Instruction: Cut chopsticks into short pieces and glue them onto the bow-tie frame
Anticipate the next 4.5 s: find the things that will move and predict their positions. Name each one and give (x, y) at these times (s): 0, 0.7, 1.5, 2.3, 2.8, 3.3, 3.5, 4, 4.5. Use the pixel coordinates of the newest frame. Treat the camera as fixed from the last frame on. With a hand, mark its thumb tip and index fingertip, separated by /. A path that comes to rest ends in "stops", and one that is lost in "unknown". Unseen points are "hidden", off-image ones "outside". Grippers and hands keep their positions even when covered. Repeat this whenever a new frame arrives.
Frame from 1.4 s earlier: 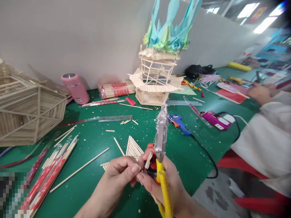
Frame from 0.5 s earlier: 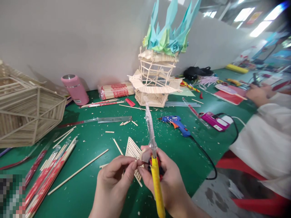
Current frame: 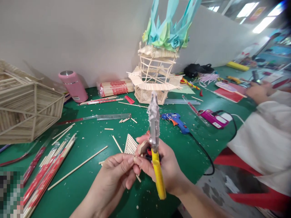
red and yellow scissors: (155, 150) (151, 155) (156, 167) (157, 173) (158, 168) (159, 165) (160, 163) (172, 140) (175, 141)
short chopstick piece: (134, 157) (117, 148) (125, 153) (126, 153) (127, 154) (129, 155) (131, 155) (126, 156) (123, 171)
left hand: (137, 155)/(140, 164) (117, 147)/(117, 148) (129, 155)/(129, 154) (126, 157)/(130, 153) (128, 159)/(131, 156) (129, 158)/(132, 158) (131, 157)/(132, 161) (126, 156)/(127, 158) (122, 175)/(125, 176)
right hand: (136, 158)/(140, 148) (146, 171)/(149, 156) (157, 182)/(159, 167) (158, 185)/(159, 177) unknown

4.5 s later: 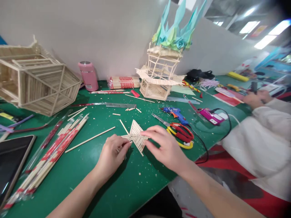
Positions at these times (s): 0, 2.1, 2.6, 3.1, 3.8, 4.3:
blue hot glue gun: (176, 113) hidden (159, 140) (159, 141) stops
short chopstick piece: (131, 142) (138, 159) stops
left hand: (130, 143)/(132, 146) (133, 157)/(136, 158) stops

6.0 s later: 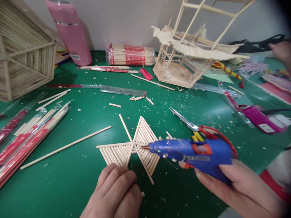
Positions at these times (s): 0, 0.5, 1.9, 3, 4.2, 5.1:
blue hot glue gun: (193, 154) (208, 108) (206, 111) stops
short chopstick piece: (142, 194) (136, 182) (133, 153) (137, 152) (136, 153) (132, 153)
left hand: (135, 190)/(141, 192) (128, 181)/(135, 185) (123, 165)/(131, 164) (131, 171)/(137, 152) (129, 170)/(132, 156) (126, 169)/(130, 162)
right hand: (197, 173)/(193, 165) (212, 115)/(217, 111) (141, 152)/(143, 162) (144, 157)/(142, 158) (143, 158)/(143, 158) (136, 152)/(137, 157)

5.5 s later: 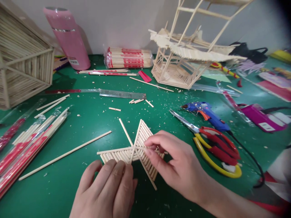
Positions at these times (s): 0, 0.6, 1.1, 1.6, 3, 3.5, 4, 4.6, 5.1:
left hand: (128, 176)/(132, 167) (125, 175)/(128, 174) (133, 173)/(134, 167) (135, 175)/(135, 168) outside/(150, 215) unknown
right hand: (149, 150)/(146, 151) (169, 134)/(164, 130) (161, 140)/(156, 135) (157, 141)/(154, 136) (192, 175)/(196, 172) unknown

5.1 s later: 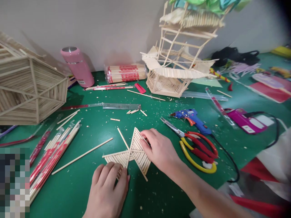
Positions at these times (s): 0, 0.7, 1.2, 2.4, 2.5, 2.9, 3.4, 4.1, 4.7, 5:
long wooden chopstick: (83, 156) (83, 156) (83, 156) (87, 179) (87, 179) (86, 182) (85, 189) (85, 189) (86, 187) (86, 186)
left hand: (124, 175)/(126, 171) (125, 177)/(128, 170) (99, 146)/(101, 143) (122, 169)/(125, 164) (122, 168)/(125, 163) (119, 169)/(124, 163) (120, 170)/(124, 165) (122, 169)/(124, 166) (121, 170)/(126, 162) (122, 170)/(126, 162)
right hand: (143, 139)/(141, 137) (154, 137)/(151, 132) (169, 132)/(169, 134) (141, 160)/(136, 156) (140, 160)/(135, 156) (139, 160)/(135, 158) stops

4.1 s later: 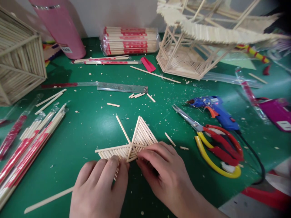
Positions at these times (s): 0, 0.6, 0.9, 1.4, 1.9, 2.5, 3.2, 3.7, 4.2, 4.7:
long wooden chopstick: (73, 190) (74, 186) (75, 186) (74, 186) (74, 186) (75, 185) (75, 185) (57, 203) hidden outside
left hand: (120, 170)/(122, 163) (119, 170)/(125, 159) (119, 170)/(125, 158) (121, 167)/(124, 161) (122, 166)/(125, 161) (122, 168)/(125, 161) (123, 168)/(126, 161) (117, 178)/(122, 168) (104, 207)/(110, 191) (123, 194)/(133, 193)
right hand: (143, 158)/(137, 159) (142, 158)/(138, 158) (142, 158)/(138, 158) (142, 158)/(138, 157) (142, 158)/(138, 158) (143, 158)/(138, 159) (142, 157)/(138, 158) (154, 160)/(150, 153) (231, 143)/(235, 133) (161, 146)/(157, 141)

